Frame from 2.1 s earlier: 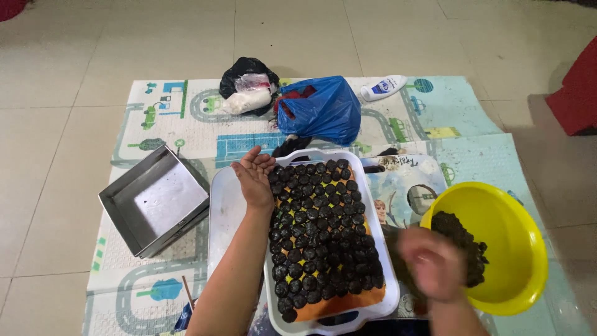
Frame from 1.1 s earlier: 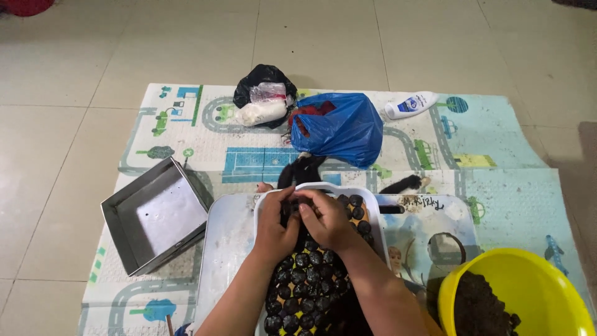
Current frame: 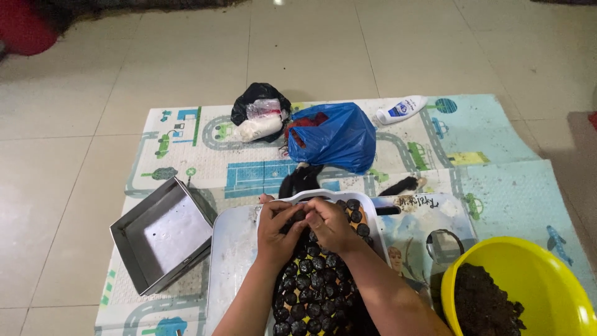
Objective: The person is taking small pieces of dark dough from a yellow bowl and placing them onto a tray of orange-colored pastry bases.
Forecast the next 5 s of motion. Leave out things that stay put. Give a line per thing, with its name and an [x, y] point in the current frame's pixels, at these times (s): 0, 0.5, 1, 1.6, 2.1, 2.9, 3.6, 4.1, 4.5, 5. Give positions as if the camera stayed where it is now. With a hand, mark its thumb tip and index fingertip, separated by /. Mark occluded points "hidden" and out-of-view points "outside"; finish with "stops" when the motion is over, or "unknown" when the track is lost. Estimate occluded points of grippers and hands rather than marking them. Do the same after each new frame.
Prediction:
small dark dough piece: [299, 215] [299, 219] [300, 221] [301, 224] [298, 226] [293, 241] hidden hidden hidden hidden
left hand: [306, 222]/[301, 205] [287, 215]/[301, 218] [293, 216]/[295, 222] [288, 220]/[300, 226] [277, 215]/[285, 229] [256, 204]/[259, 193] [252, 203]/[258, 192] [260, 205]/[254, 190] [274, 209]/[276, 196] [288, 217]/[289, 201]
right hand: [309, 211]/[303, 215] [296, 223]/[285, 209] [296, 224]/[289, 206] [293, 231]/[292, 212] [289, 239]/[294, 208] [296, 243]/[295, 242] [270, 253]/[277, 249] [271, 251]/[281, 250] [289, 222]/[289, 220] [296, 208]/[300, 208]

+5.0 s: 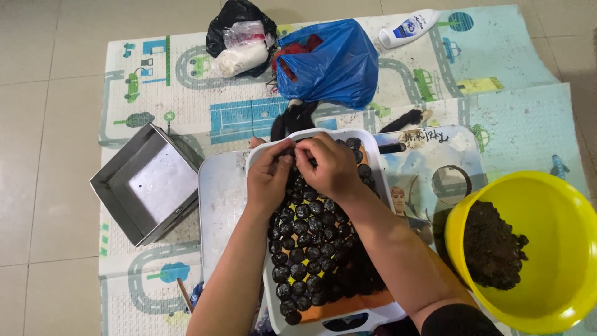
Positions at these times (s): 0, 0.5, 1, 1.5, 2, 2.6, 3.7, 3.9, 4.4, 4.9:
small dark dough piece: [290, 154] [290, 153] [290, 154] [292, 156] [294, 154] [297, 156] hidden hidden [299, 170] [297, 168]
left hand: [288, 159]/[288, 141] [285, 158]/[285, 141] [288, 161]/[263, 130] [285, 158]/[284, 144] [293, 161]/[290, 148] [296, 163]/[293, 145] [291, 164]/[300, 171] [289, 164]/[294, 172] [287, 161]/[299, 164] [296, 164]/[300, 165]
right hand: [296, 148]/[300, 148] [294, 154]/[297, 150] [294, 158]/[294, 147] [298, 164]/[289, 151] [302, 161]/[294, 139] [303, 154]/[292, 144] [292, 171]/[285, 160] [285, 181]/[280, 155] [289, 173]/[286, 158] [291, 173]/[285, 149]

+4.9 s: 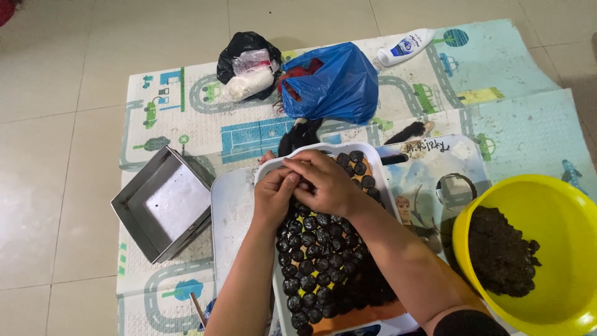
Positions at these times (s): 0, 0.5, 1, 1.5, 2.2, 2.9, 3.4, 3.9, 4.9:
small dark dough piece: [295, 180] [294, 179] [299, 175] hidden hidden [289, 163] [291, 162] [290, 164] [296, 166]
left hand: [295, 177]/[300, 178] [279, 172]/[287, 183] [291, 174]/[296, 173] [293, 176]/[299, 177] [293, 174]/[299, 175] [287, 169]/[287, 153] [285, 170]/[282, 158] [284, 171]/[282, 161] [293, 172]/[288, 166]
right hand: [289, 185]/[282, 163] [290, 186]/[285, 168] [291, 182]/[285, 161] [290, 185]/[286, 172] [290, 181]/[282, 162] [296, 169]/[291, 154] [298, 165]/[293, 157] stops

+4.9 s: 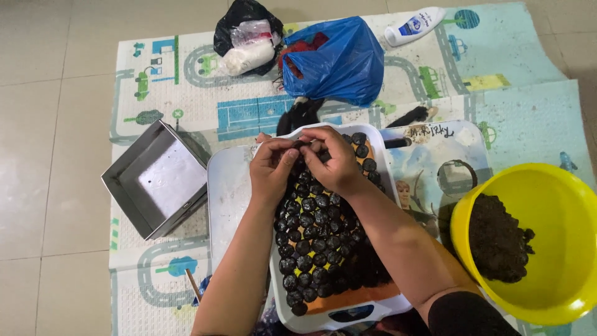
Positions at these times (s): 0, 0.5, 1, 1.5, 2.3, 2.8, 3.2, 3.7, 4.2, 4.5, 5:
small dark dough piece: [299, 145] [298, 145] [298, 147] [297, 148] [295, 148] [297, 149] [297, 146] [299, 150] [300, 142] [327, 125] [296, 148]
left hand: [296, 152]/[291, 144] [294, 149]/[293, 144] [297, 150]/[296, 144] [293, 152]/[294, 140] [298, 152]/[293, 138] [297, 152]/[296, 141] [290, 148]/[289, 139] [292, 148]/[295, 142] [288, 149]/[283, 131] [251, 143]/[249, 120] [232, 145]/[241, 114]
right hand: [302, 146]/[301, 132] [302, 148]/[299, 133] [302, 147]/[296, 137] [302, 151]/[297, 140] [305, 148]/[298, 142] [305, 147]/[298, 141] [303, 150]/[300, 136] [302, 152]/[297, 143] [309, 144]/[301, 136] [335, 130]/[324, 121] [302, 158]/[294, 148]

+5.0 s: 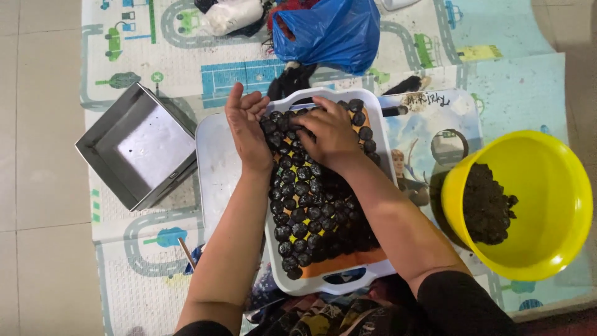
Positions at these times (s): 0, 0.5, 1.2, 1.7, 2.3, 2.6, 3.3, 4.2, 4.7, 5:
left hand: [229, 116]/[238, 83] [229, 115]/[238, 82] [230, 116]/[243, 86] [228, 117]/[243, 89] [232, 118]/[247, 90] [230, 118]/[247, 89] [231, 118]/[252, 89] stops
right hand: [301, 132]/[293, 122] [298, 131]/[296, 112] [445, 216]/[465, 199] [480, 221]/[496, 194] [491, 207]/[498, 184] [489, 207]/[501, 192] [479, 208]/[503, 190] [496, 205]/[500, 201] [498, 206]/[507, 200] [502, 204]/[498, 193]

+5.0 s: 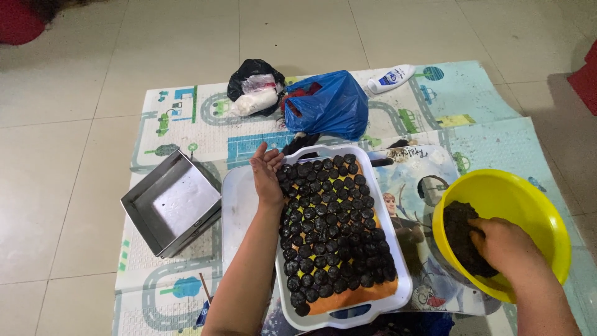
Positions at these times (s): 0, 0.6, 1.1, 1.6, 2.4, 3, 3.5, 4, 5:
right hand: [477, 235]/[474, 227] [472, 234]/[471, 231] [471, 244]/[470, 229] [476, 248]/[479, 244] [484, 253]/[479, 246] [483, 241]/[479, 227] [479, 251]/[474, 239] [486, 246]/[484, 238] [485, 250]/[481, 235]

